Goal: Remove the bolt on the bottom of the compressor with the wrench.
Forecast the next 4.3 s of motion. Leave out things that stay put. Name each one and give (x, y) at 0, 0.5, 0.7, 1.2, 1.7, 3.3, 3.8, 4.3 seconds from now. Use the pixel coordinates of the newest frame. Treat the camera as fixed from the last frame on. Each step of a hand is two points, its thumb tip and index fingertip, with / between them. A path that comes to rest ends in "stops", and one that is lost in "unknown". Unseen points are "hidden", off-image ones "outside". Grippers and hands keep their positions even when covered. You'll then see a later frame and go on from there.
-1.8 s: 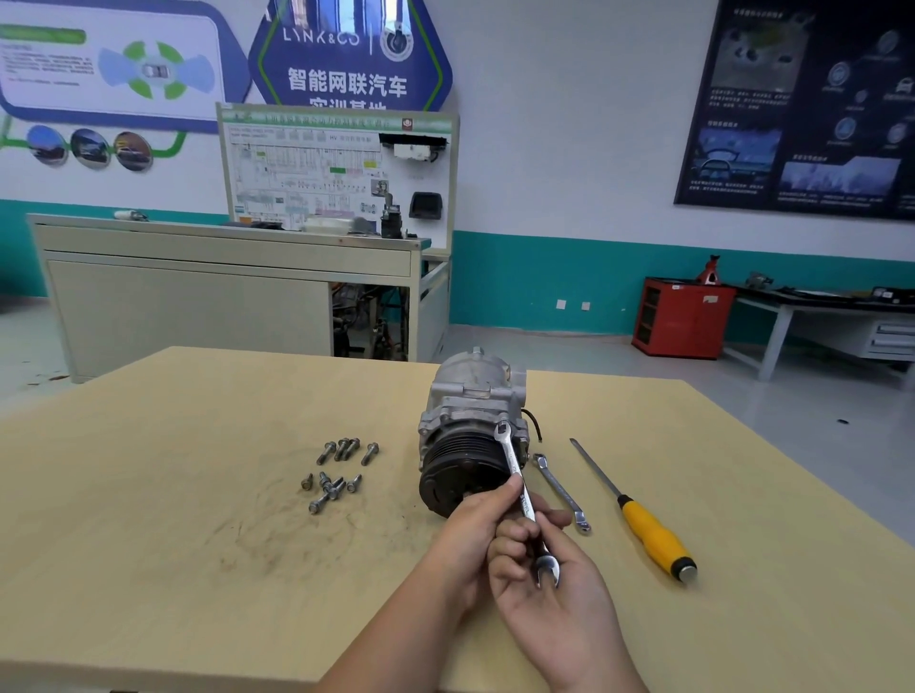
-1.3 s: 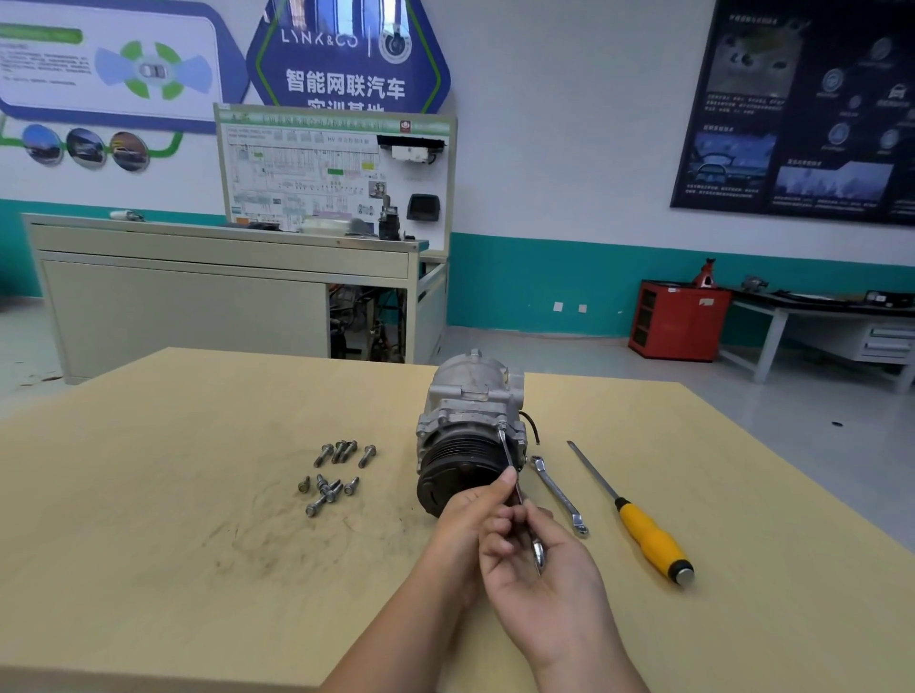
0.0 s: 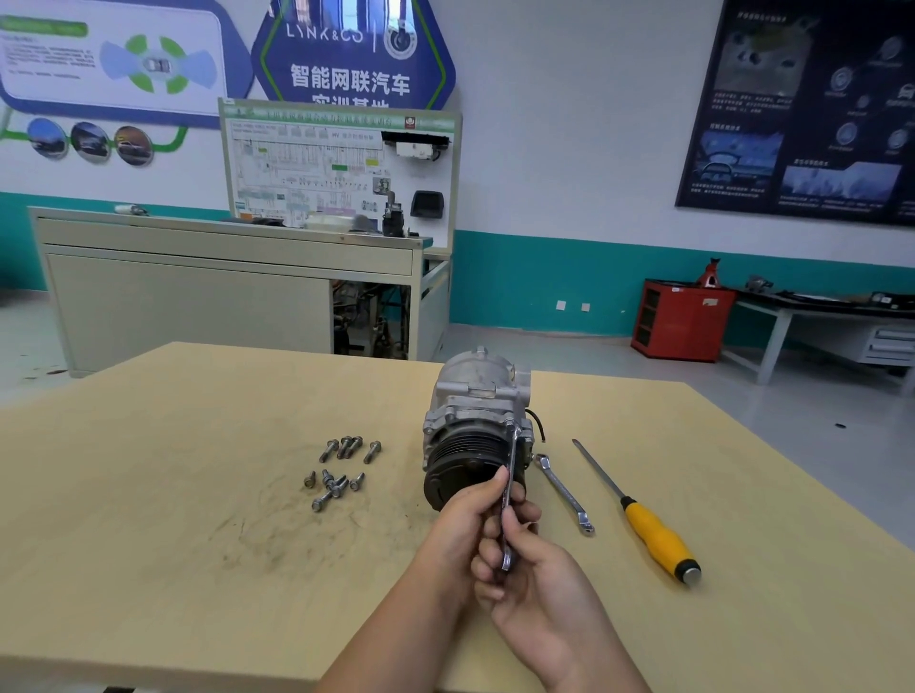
left hand: (511, 470)/(525, 510) (517, 475)/(536, 504) (517, 474)/(535, 500) (514, 473)/(531, 505) (517, 477)/(547, 512) unknown
right hand: (494, 510)/(490, 530) (505, 510)/(502, 543) (505, 515)/(503, 546) (509, 501)/(505, 519) (512, 516)/(507, 539) (493, 499)/(479, 523) (484, 499)/(472, 528) (498, 508)/(476, 540)

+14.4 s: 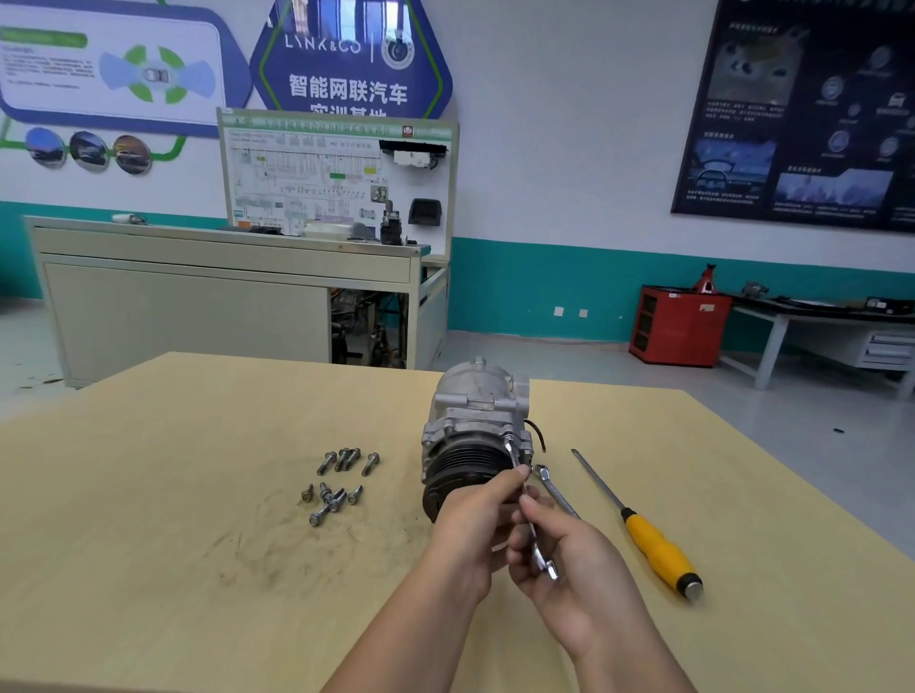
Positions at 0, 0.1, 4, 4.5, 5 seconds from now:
silver combination wrench: (526, 504) (522, 502) (530, 507) (536, 509) (564, 510)
right hand: (511, 500)/(507, 505) (503, 502)/(498, 513) (525, 514)/(521, 539) (523, 509)/(527, 518) (548, 514)/(540, 531)

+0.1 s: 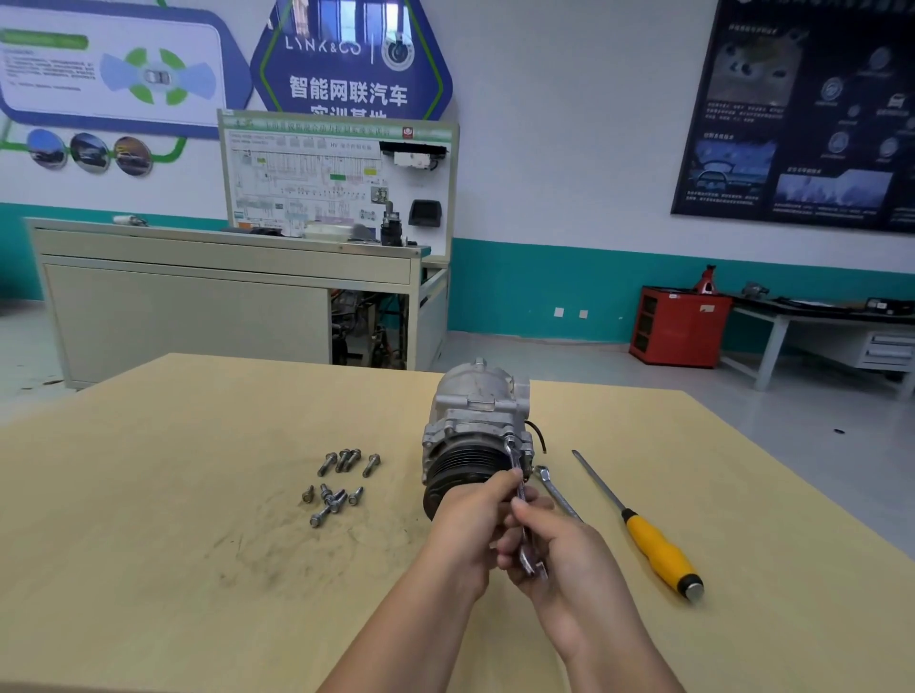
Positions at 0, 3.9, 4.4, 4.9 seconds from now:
silver combination wrench: (522, 503) (530, 508) (537, 510) (564, 511)
right hand: (504, 503)/(498, 514) (526, 516)/(522, 541) (523, 510)/(527, 519) (548, 515)/(540, 532)

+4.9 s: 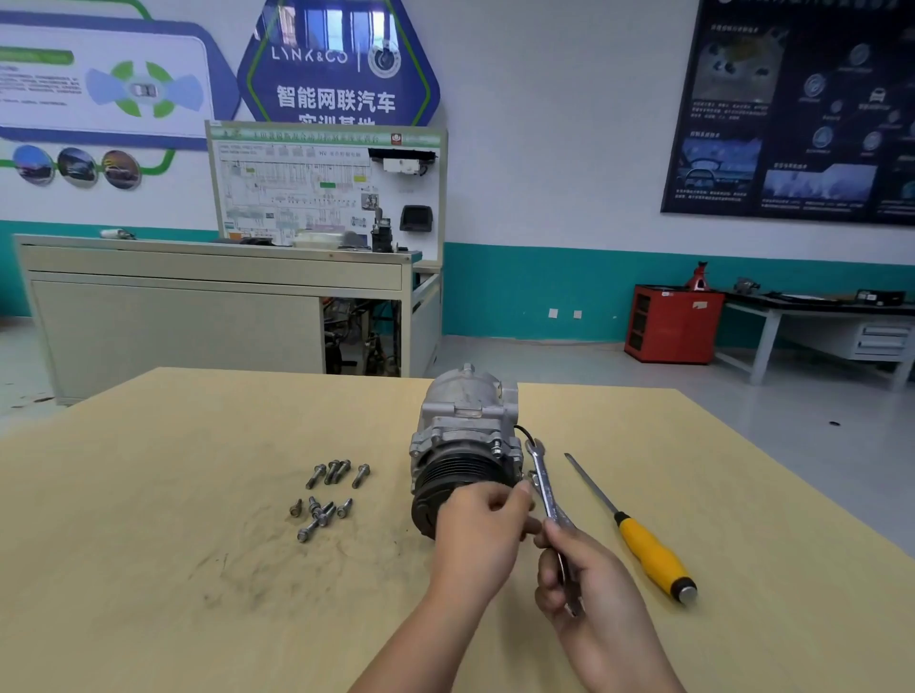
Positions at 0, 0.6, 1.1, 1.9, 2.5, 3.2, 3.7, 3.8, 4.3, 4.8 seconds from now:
silver combination wrench: (552, 517) (546, 519) (541, 524) (538, 522) (543, 535) (527, 536) stops
small steel bolt: (496, 446) (498, 445) (498, 451) (343, 541) (335, 540) (323, 538) stops
left hand: (523, 484)/(529, 520) (498, 443)/(481, 441) (498, 452)/(484, 448) (339, 531)/(332, 529) (368, 520)/(367, 526) (534, 506)/(561, 533) (529, 501)/(555, 539) (529, 502)/(555, 540) (527, 508)/(540, 542) (532, 500)/(541, 540)
right hand: (537, 521)/(528, 539) (532, 530)/(529, 555) (531, 533)/(526, 561) (533, 535)/(522, 560) (529, 539)/(519, 559) (520, 541)/(516, 562) (518, 541)/(506, 558) (519, 541)/(509, 560) (526, 547)/(516, 559) (528, 539)/(516, 550)

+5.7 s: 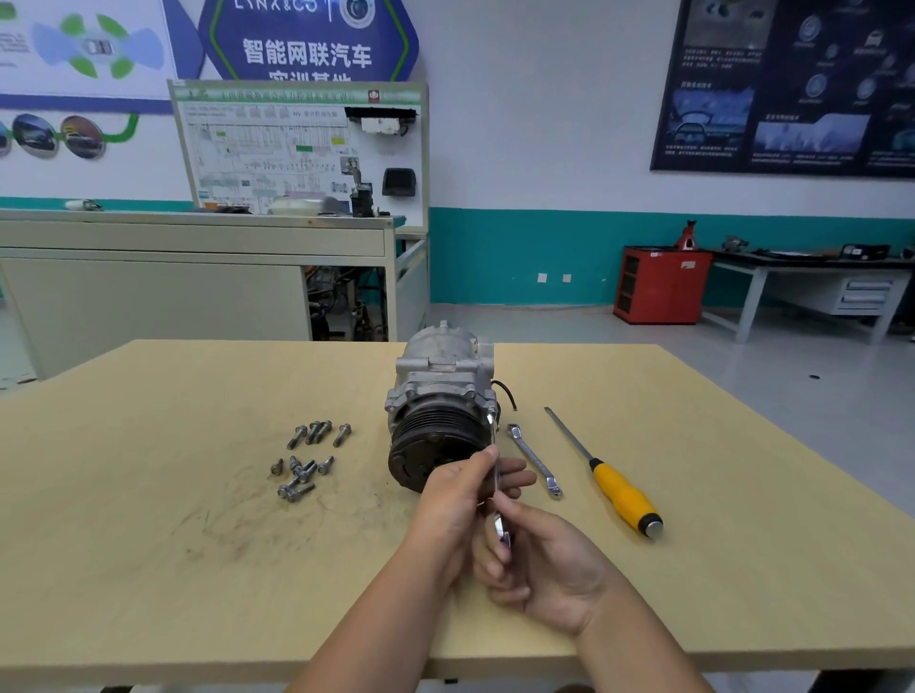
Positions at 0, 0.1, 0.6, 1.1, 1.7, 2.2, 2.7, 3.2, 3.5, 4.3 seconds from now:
silver combination wrench: (496, 474) (498, 477) (502, 480) (508, 473) (500, 473) (489, 475) (498, 476) (507, 477) (516, 478) (500, 481)
left hand: (497, 449)/(526, 470) (499, 448)/(530, 469) (504, 443)/(532, 469) (522, 460)/(543, 495) (503, 473)/(530, 490) (489, 462)/(516, 489) (513, 463)/(513, 494) (505, 456)/(527, 488) (513, 460)/(538, 483) (502, 453)/(527, 484)
right hand: (487, 491)/(501, 554) (495, 486)/(508, 558) (502, 498)/(525, 560) (512, 492)/(531, 558) (497, 494)/(517, 549) (463, 515)/(483, 550) (489, 522)/(475, 536) (510, 530)/(507, 560) (520, 533)/(543, 559) (491, 524)/(495, 572)

